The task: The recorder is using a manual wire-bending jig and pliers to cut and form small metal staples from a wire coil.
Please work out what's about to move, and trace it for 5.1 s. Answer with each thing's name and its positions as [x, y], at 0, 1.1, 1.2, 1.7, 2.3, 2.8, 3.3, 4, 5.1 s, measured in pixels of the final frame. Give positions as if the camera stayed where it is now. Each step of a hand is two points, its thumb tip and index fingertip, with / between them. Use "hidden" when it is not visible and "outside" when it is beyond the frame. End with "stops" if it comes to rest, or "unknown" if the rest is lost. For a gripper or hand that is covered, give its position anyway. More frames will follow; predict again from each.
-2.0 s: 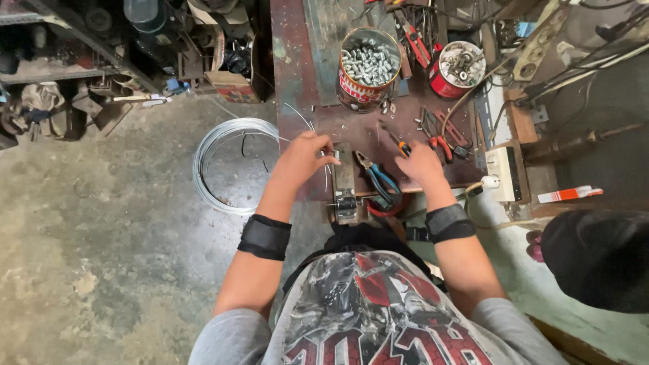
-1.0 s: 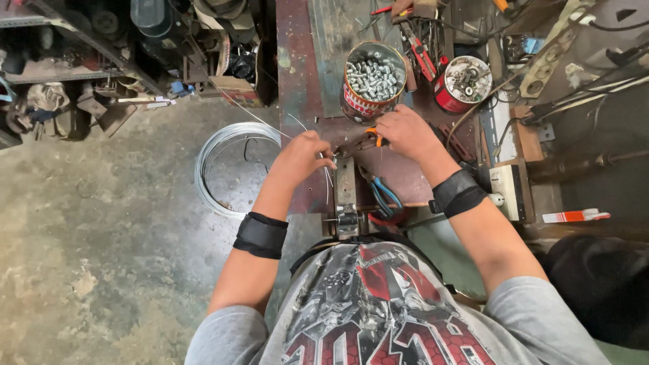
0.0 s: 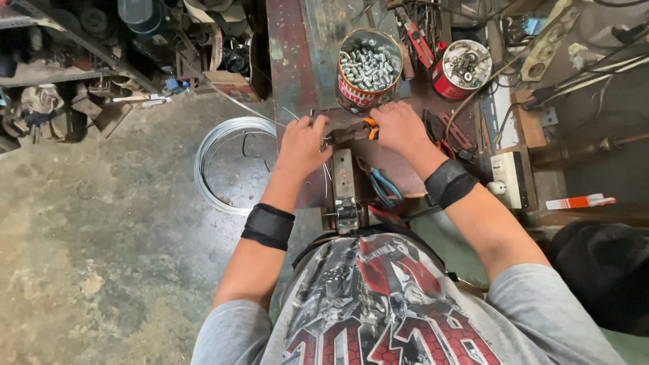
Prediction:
orange and black pliers: [366, 130] [372, 128] [378, 129] [379, 145] [381, 151] stops
long straight piece of wire: [265, 118] [263, 127] [263, 129] [274, 131] [276, 131] [281, 125] [281, 125] [267, 141] [262, 133]
small silver metal fitting: hidden hidden hidden [339, 141] [346, 138] [353, 135] [350, 135] [372, 130] [361, 136]
left hand: [328, 146]/[326, 123] [328, 142]/[322, 118] [331, 144]/[323, 124] [338, 147]/[337, 135] [346, 143]/[342, 133] [353, 141]/[349, 129] [351, 142]/[348, 132] [330, 151]/[344, 144] [347, 153]/[343, 134]
right hand: [382, 127]/[379, 121] [387, 128]/[385, 121] [391, 136]/[394, 123] [388, 155]/[395, 138] [391, 168]/[391, 138] [361, 137]/[358, 137] [356, 138]/[351, 133] [373, 132]/[373, 129] [371, 135]/[366, 132]

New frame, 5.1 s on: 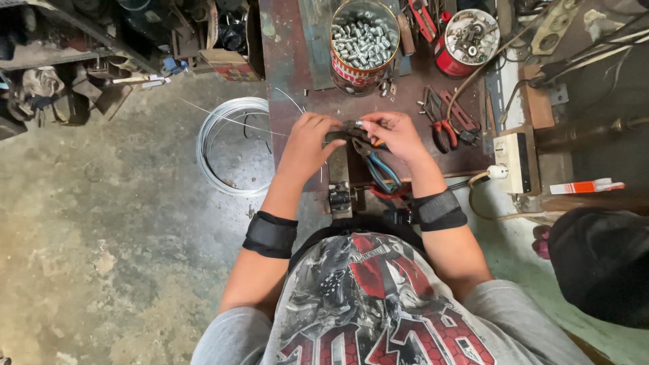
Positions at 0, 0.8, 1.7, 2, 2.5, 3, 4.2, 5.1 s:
orange and black pliers: [370, 140] [381, 133] [383, 129] [379, 133] [374, 135] [374, 136] [371, 133] [376, 129]
small silver metal fitting: [359, 124] [344, 126] [336, 114] [332, 111] [330, 113] [331, 114] [337, 111] [340, 106]
left hand: [343, 145]/[338, 125] [345, 133]/[346, 121] [334, 118]/[339, 107] [331, 114]/[334, 104] [330, 114]/[330, 105] [329, 115]/[329, 106] [334, 114]/[333, 98] [339, 108]/[339, 97]
right hand: [368, 123]/[364, 120] [374, 137]/[381, 129] [382, 141]/[388, 133] [378, 147]/[385, 138] [374, 150]/[380, 144] [374, 152]/[377, 140] [366, 146]/[374, 133] [366, 141]/[377, 132]

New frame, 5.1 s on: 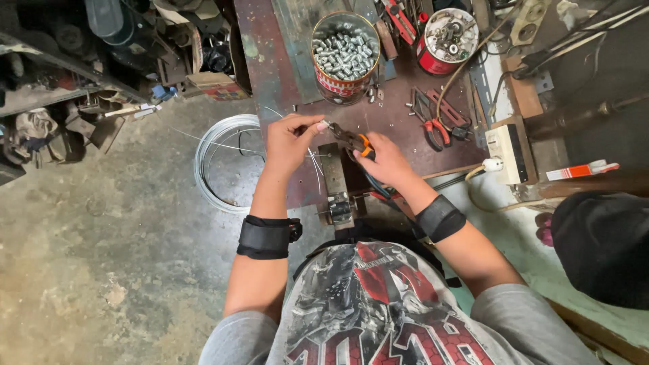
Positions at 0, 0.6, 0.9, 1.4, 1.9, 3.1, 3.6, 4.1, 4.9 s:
right hand: [355, 155]/[365, 144] [365, 156]/[368, 130] [365, 155]/[369, 128] [364, 158]/[367, 134] [357, 152]/[368, 145] [357, 149]/[370, 140] [356, 160]/[359, 151] [357, 163]/[366, 160] [359, 167]/[359, 164]

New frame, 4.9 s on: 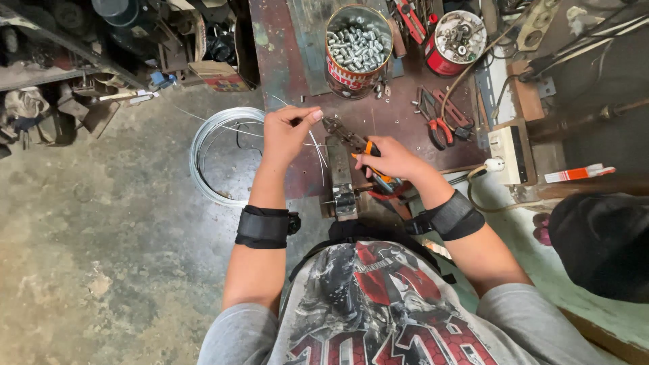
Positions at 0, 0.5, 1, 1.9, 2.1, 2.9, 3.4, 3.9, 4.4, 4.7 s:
orange and black pliers: [362, 149] [368, 148] [370, 145] [372, 136] [375, 129] [382, 137] [381, 135] [375, 138] [374, 148] [374, 148]
blue and black pliers: [378, 174] [378, 174] [378, 174] [378, 174] [378, 174] [378, 174] [378, 174] [378, 174] [356, 149] [355, 149]
small silver metal fitting: [320, 115] [322, 113] [324, 111] [338, 110] [336, 107] [317, 107] stops
left hand: [319, 114]/[317, 108] [321, 112]/[319, 105] [323, 111]/[320, 101] [338, 111]/[336, 100] [336, 108]/[333, 98] [316, 107]/[319, 100] [320, 119]/[320, 108] [315, 120]/[316, 111] [305, 113]/[317, 105] [317, 117]/[314, 100]
right hand: [360, 160]/[360, 158] [357, 158]/[358, 160] [355, 157]/[362, 154] [350, 152]/[359, 149] [355, 146]/[364, 146] [375, 149]/[386, 136] [380, 149]/[391, 139] [374, 157]/[389, 139] [363, 175]/[375, 159] [363, 170]/[374, 155]

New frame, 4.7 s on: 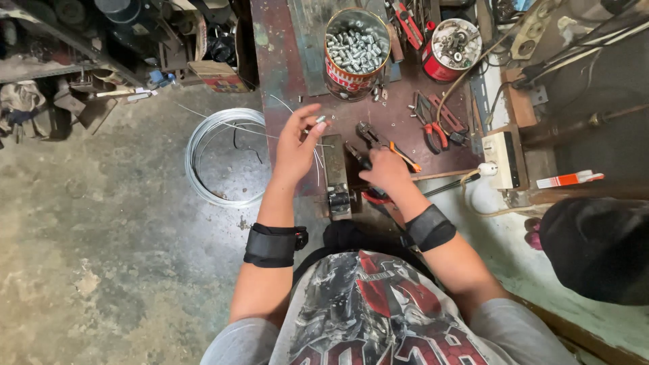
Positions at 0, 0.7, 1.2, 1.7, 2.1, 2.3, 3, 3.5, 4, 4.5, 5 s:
blue and black pliers: [365, 162] [363, 147] [361, 156] [363, 160] [363, 160] [364, 158] [357, 137] [355, 139] [355, 141] [359, 138] [361, 148]
long straight piece of wire: [253, 132] [249, 134] [247, 136] [251, 139] stops
small silver metal fitting: [320, 119] [324, 118] [331, 125] [331, 135] [331, 140] [330, 137] [333, 129] [333, 129] [335, 129] [339, 131] [344, 133]
left hand: [322, 125]/[320, 108] [326, 123]/[329, 107] [331, 133]/[332, 121] [330, 146]/[333, 133] [330, 150]/[335, 137] [329, 148]/[335, 135] [339, 138]/[329, 119] [341, 138]/[335, 121] [340, 134]/[334, 122] [346, 140]/[347, 117] [341, 139]/[342, 129]
right hand: [365, 176]/[375, 162] [371, 151]/[365, 145] [368, 161]/[364, 156] [367, 163]/[364, 159] [363, 165]/[366, 157] [360, 165]/[366, 156] [359, 149]/[355, 115] [352, 153]/[357, 122] [352, 149]/[355, 127] [357, 143]/[357, 119] [350, 158]/[351, 122]

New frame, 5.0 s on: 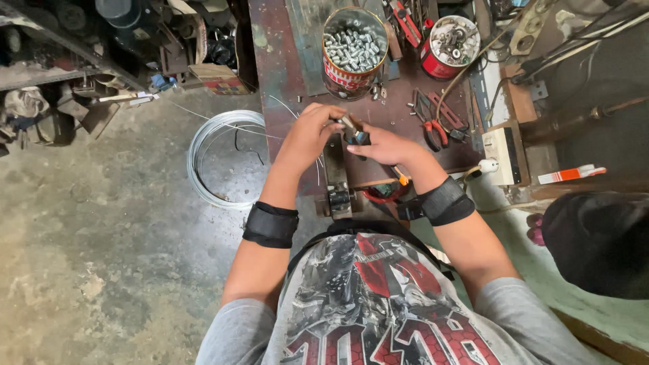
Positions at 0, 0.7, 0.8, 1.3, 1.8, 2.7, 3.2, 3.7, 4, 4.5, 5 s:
blue and black pliers: [358, 133] [365, 138] [364, 144] [370, 138] stops
long straight piece of wire: [250, 131] [246, 129] [247, 129] [250, 124] [255, 123] [254, 128] [263, 170] hidden hidden hidden hidden
small silver metal fitting: [342, 121] [324, 112] [331, 117] [340, 121] [350, 120] [367, 61] hidden hidden hidden hidden hidden
left hand: [340, 126]/[340, 116] [324, 117]/[325, 100] [330, 124]/[329, 110] [337, 127]/[336, 115] [347, 123]/[344, 114] [335, 147]/[326, 142] [329, 139]/[327, 139] [336, 159]/[342, 155] [332, 158]/[327, 169] [324, 158]/[325, 172] [331, 149]/[331, 159]
right hand: [349, 148]/[350, 113] [363, 147]/[379, 140] [360, 155]/[379, 136] [361, 152]/[373, 142] [356, 122]/[355, 124] [367, 61]/[368, 59] [367, 104]/[370, 101] [376, 171]/[370, 161] [372, 177]/[374, 171] [366, 168]/[373, 162] [386, 141]/[398, 126]

